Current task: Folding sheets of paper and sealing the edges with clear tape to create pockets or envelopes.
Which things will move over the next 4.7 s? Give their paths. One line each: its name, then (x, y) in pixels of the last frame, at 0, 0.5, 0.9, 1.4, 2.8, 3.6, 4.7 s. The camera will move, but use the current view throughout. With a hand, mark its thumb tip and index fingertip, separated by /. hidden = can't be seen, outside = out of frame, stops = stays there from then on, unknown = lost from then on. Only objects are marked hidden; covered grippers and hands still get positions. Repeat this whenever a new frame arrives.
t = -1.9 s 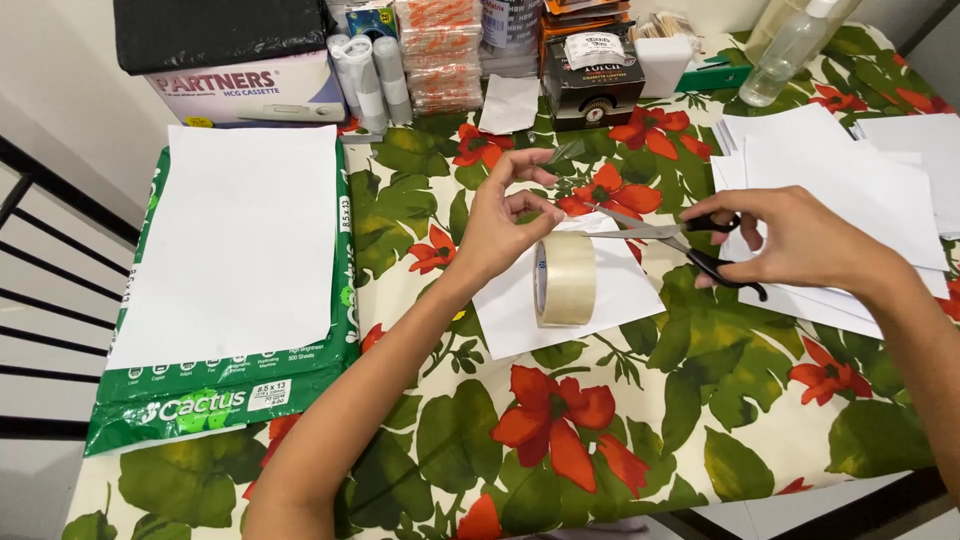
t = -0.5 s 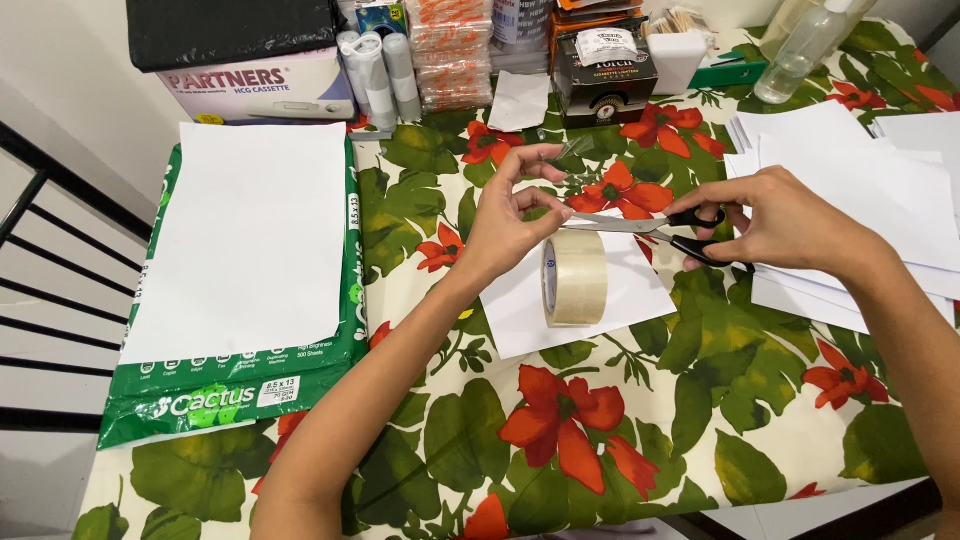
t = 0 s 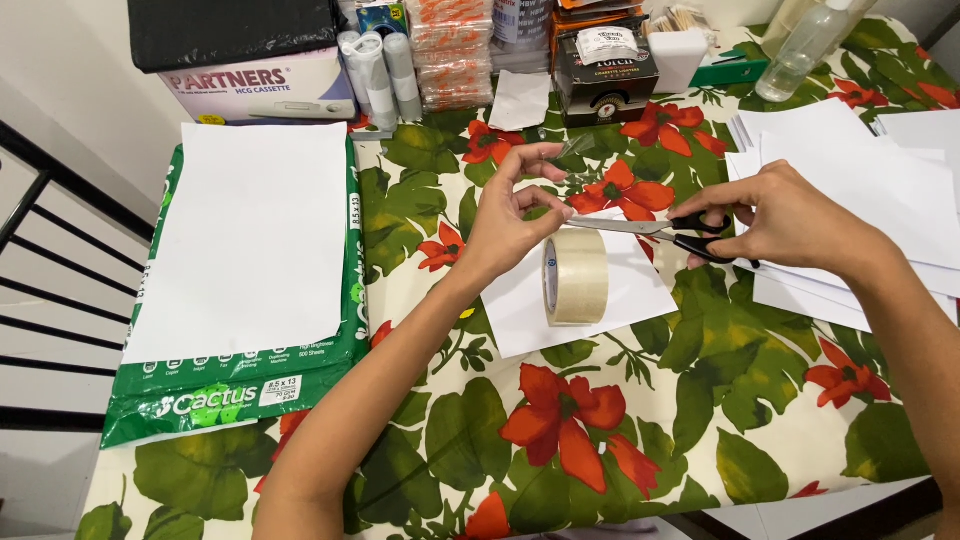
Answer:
black-handled scissors: (660, 229) (658, 230) (660, 228) (720, 151) (675, 166) stops
strip of clear tape: (576, 148) (560, 142) (566, 152) (578, 153) (580, 148) (592, 156) (568, 125)
left hand: (570, 210)/(561, 151) (560, 195)/(546, 146) (590, 243)/(558, 154) (596, 268)/(568, 157) (595, 264)/(568, 155) (590, 256)/(580, 161) (568, 202)/(553, 127)
right hand: (710, 252)/(672, 222) (708, 249)/(676, 218) (701, 250)/(673, 217) (700, 197)/(728, 165) (598, 335)/(588, 309) (598, 343)/(588, 319) (612, 322)/(597, 304)

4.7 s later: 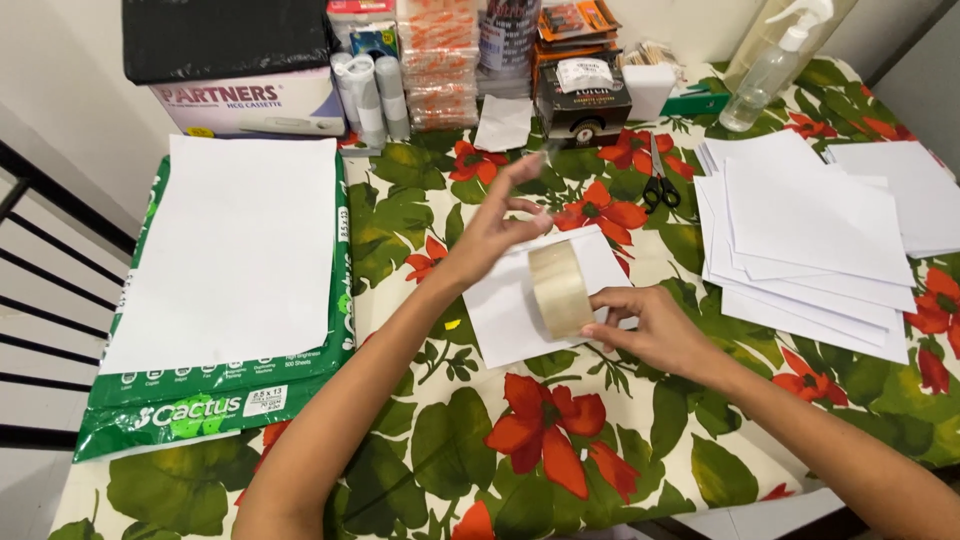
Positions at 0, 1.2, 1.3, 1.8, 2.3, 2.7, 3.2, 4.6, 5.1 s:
roll of clear tape: (559, 289) (636, 170) stops
folded white paper: (545, 299) (545, 299) (545, 299) (545, 299) (544, 295) (556, 283) (562, 283) (554, 281) (554, 281)
strip of clear tape: (552, 150) (476, 203) (478, 203) (492, 223) (492, 235) (487, 252) (482, 273) (509, 254) (513, 254)
left hand: (552, 221)/(538, 152) (420, 248)/(465, 209) (422, 252)/(466, 210) (505, 309)/(490, 229) (480, 313)/(482, 244) (485, 352)/(485, 282) (484, 353)/(473, 278) (507, 346)/(504, 261) (501, 352)/(506, 263)
right hand: (593, 335)/(579, 318) (538, 278)/(534, 258) (540, 269)/(536, 257) (567, 275)/(563, 276) (570, 295)/(569, 290) (575, 251)/(574, 253) (517, 296)/(521, 301) (524, 315)/(527, 318) (523, 324)/(525, 317)

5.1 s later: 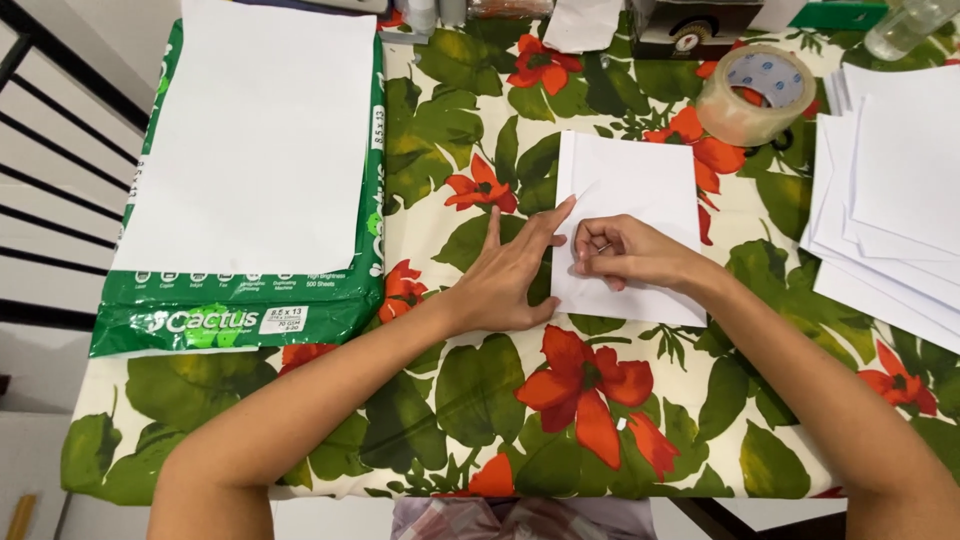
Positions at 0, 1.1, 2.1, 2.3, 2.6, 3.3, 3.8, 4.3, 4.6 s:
right hand: (579, 273)/(582, 265) (570, 283)/(576, 279) (570, 286)/(573, 279) (568, 289)/(571, 280) (568, 299)/(572, 281) (568, 303)/(569, 258) (571, 270)/(576, 251) (573, 272)/(577, 250) (574, 251)/(576, 243)

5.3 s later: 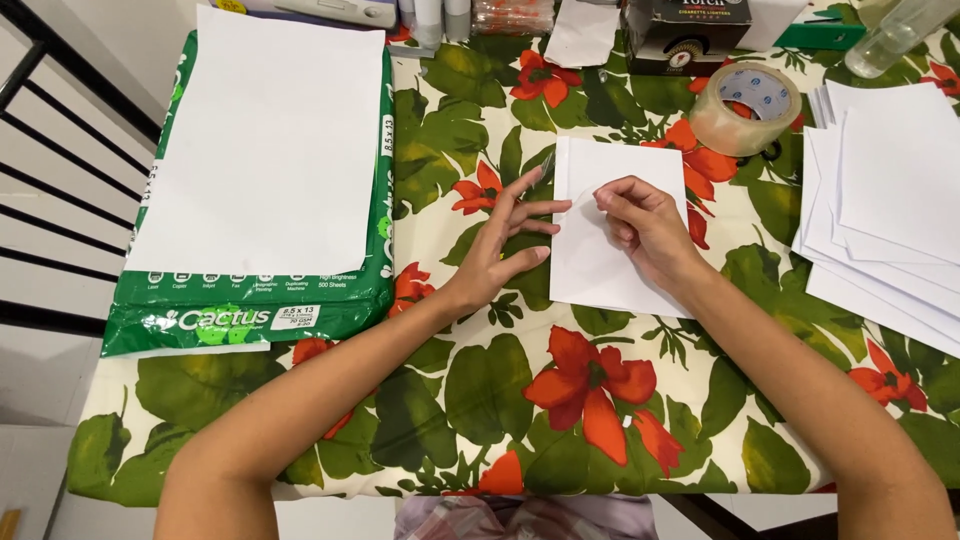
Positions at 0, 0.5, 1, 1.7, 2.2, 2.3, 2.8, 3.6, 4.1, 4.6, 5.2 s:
folded white paper: (621, 226) (621, 226) (617, 252) (616, 257) (641, 301) stops
strip of clear tape: (546, 160) (552, 173) (490, 146) (489, 111) (466, 61) (464, 58) (519, 131) (579, 210) stops
strip of clear tape: (586, 199) (595, 206) (585, 220) (523, 241) (463, 262) (462, 257) (514, 265) (580, 275) stops
left hand: (543, 255)/(540, 171) (536, 257)/(543, 178) (475, 185)/(487, 152) (427, 139)/(484, 119) (385, 99)/(458, 76) (388, 98)/(450, 72) (535, 246)/(534, 167) (557, 324)/(569, 221) stops
right hand: (601, 196)/(598, 196) (617, 191)/(617, 190) (606, 209)/(604, 208) (583, 251)/(581, 250) (466, 252)/(475, 252) (468, 246)/(476, 241) (610, 214)/(611, 215) (586, 260)/(589, 263) (582, 267)/(585, 267) (581, 268)/(588, 270) (579, 286)/(584, 273)

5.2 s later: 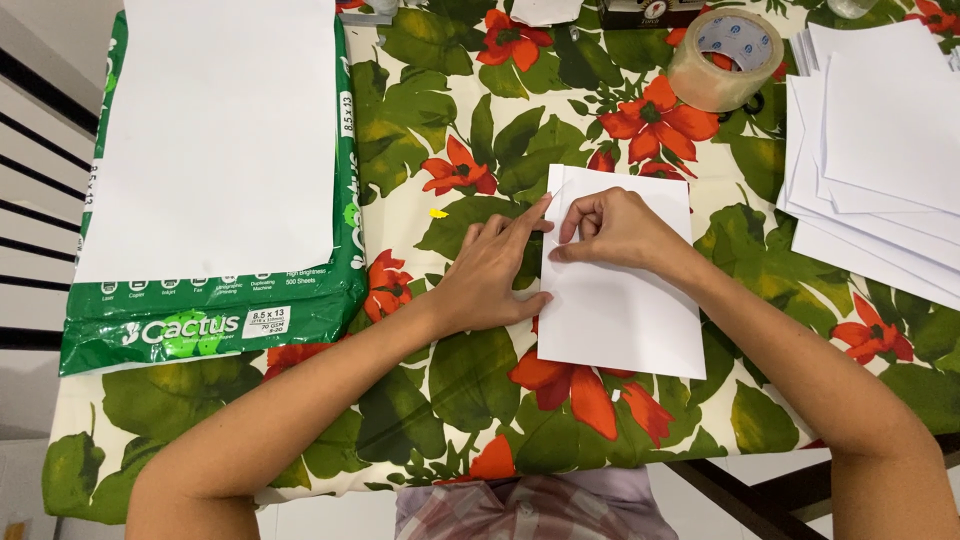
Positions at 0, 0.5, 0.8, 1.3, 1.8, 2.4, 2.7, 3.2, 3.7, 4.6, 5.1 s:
strip of clear tape: (557, 187) (558, 189) (558, 190) (560, 190) (561, 180) (574, 187) (588, 190) (571, 203) stops
left hand: (538, 302)/(547, 197) (539, 302)/(548, 200) (540, 303)/(548, 200) (540, 301)/(548, 203) (545, 246)/(538, 174) (558, 263)/(559, 189) (556, 270)/(563, 205) (557, 296)/(558, 242) stops
right hand: (562, 261)/(567, 248) (562, 283)/(568, 243) (560, 262)/(581, 213) (567, 229)/(587, 233) (572, 200)/(571, 183) (586, 189)/(583, 186) (605, 167)/(600, 171) (574, 204)/(583, 197) (566, 207)/(575, 199) (568, 218)/(571, 201) (566, 219)/(580, 169)

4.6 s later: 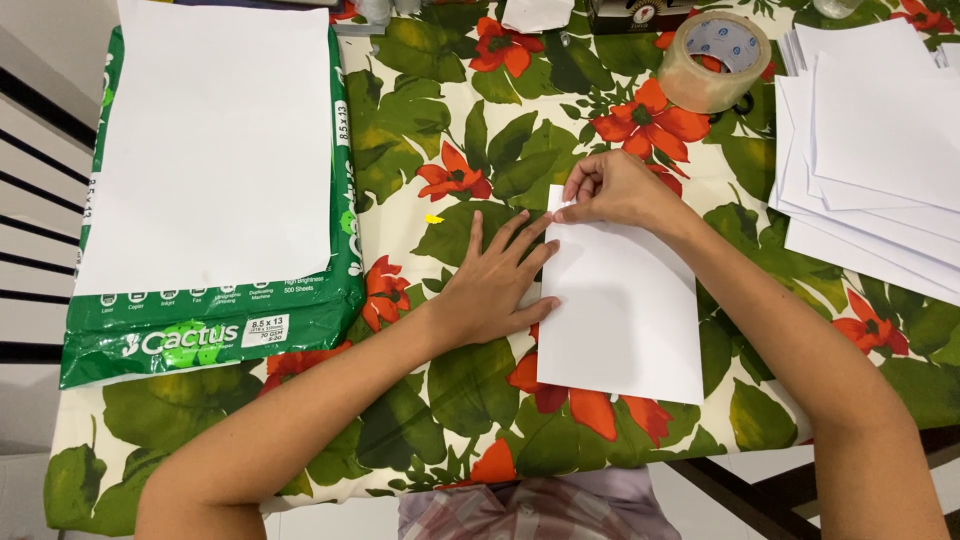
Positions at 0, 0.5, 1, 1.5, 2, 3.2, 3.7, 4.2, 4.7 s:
folded white paper: (619, 294) (619, 294) (619, 294) (619, 294) (631, 313) (570, 124) (584, 118) stops
folded white paper: (897, 131) (897, 131) (897, 131) (897, 131) (897, 131) (897, 131) (897, 131) (891, 155) (774, 163)
left hand: (555, 301)/(555, 249) (554, 301)/(555, 251) (555, 301)/(554, 250) (558, 305)/(553, 255) (561, 307)/(568, 243) (528, 231)/(456, 151) (552, 285)/(568, 239) (593, 279)/(576, 225) (642, 169)/(656, 201)
right hand: (564, 222)/(567, 205) (563, 222)/(575, 173) (570, 177)/(584, 168) (563, 220)/(572, 176) (561, 223)/(569, 187) (610, 89)/(624, 66) (665, 150)/(690, 85) (866, 213)/(868, 173) (825, 228)/(833, 233)

